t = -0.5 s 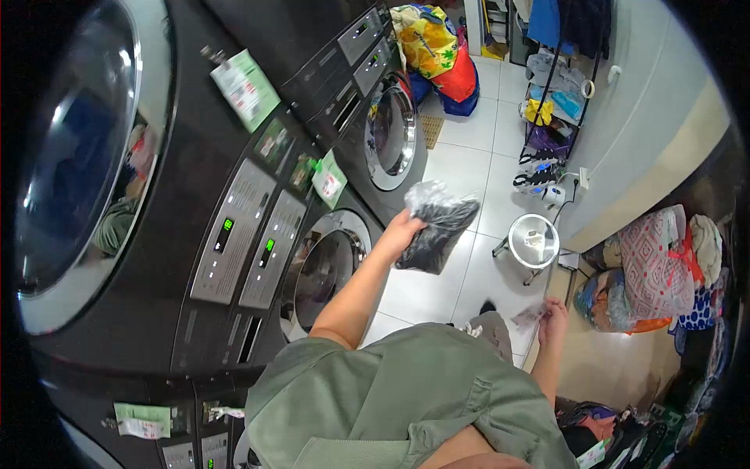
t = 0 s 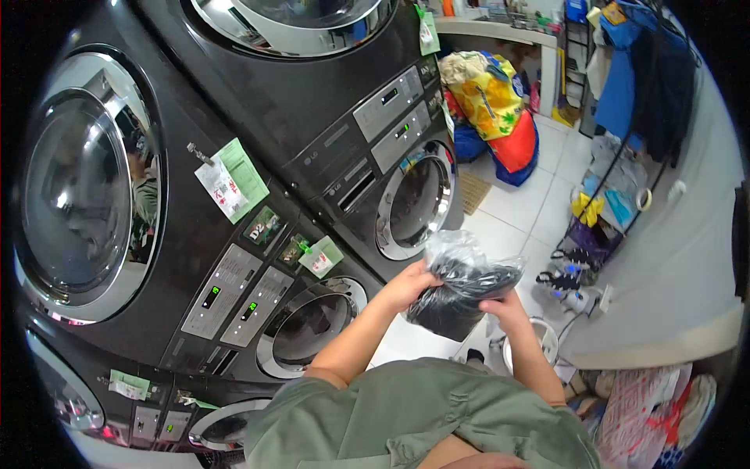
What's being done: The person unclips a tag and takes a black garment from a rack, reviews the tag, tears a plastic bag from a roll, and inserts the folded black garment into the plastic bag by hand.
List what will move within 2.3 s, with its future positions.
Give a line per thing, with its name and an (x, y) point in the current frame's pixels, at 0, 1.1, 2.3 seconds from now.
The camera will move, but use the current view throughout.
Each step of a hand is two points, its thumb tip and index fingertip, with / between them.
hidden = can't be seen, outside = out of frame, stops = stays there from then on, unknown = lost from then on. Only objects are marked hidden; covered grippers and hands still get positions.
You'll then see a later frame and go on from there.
clear plastic bag with black garment: (459, 290) (516, 390) (537, 378)
left hand: (439, 281)/(451, 264) (474, 395)/(479, 391) (492, 378)/(490, 378)
right hand: (480, 305)/(480, 281) (544, 406)/(538, 395) (566, 389)/(563, 394)

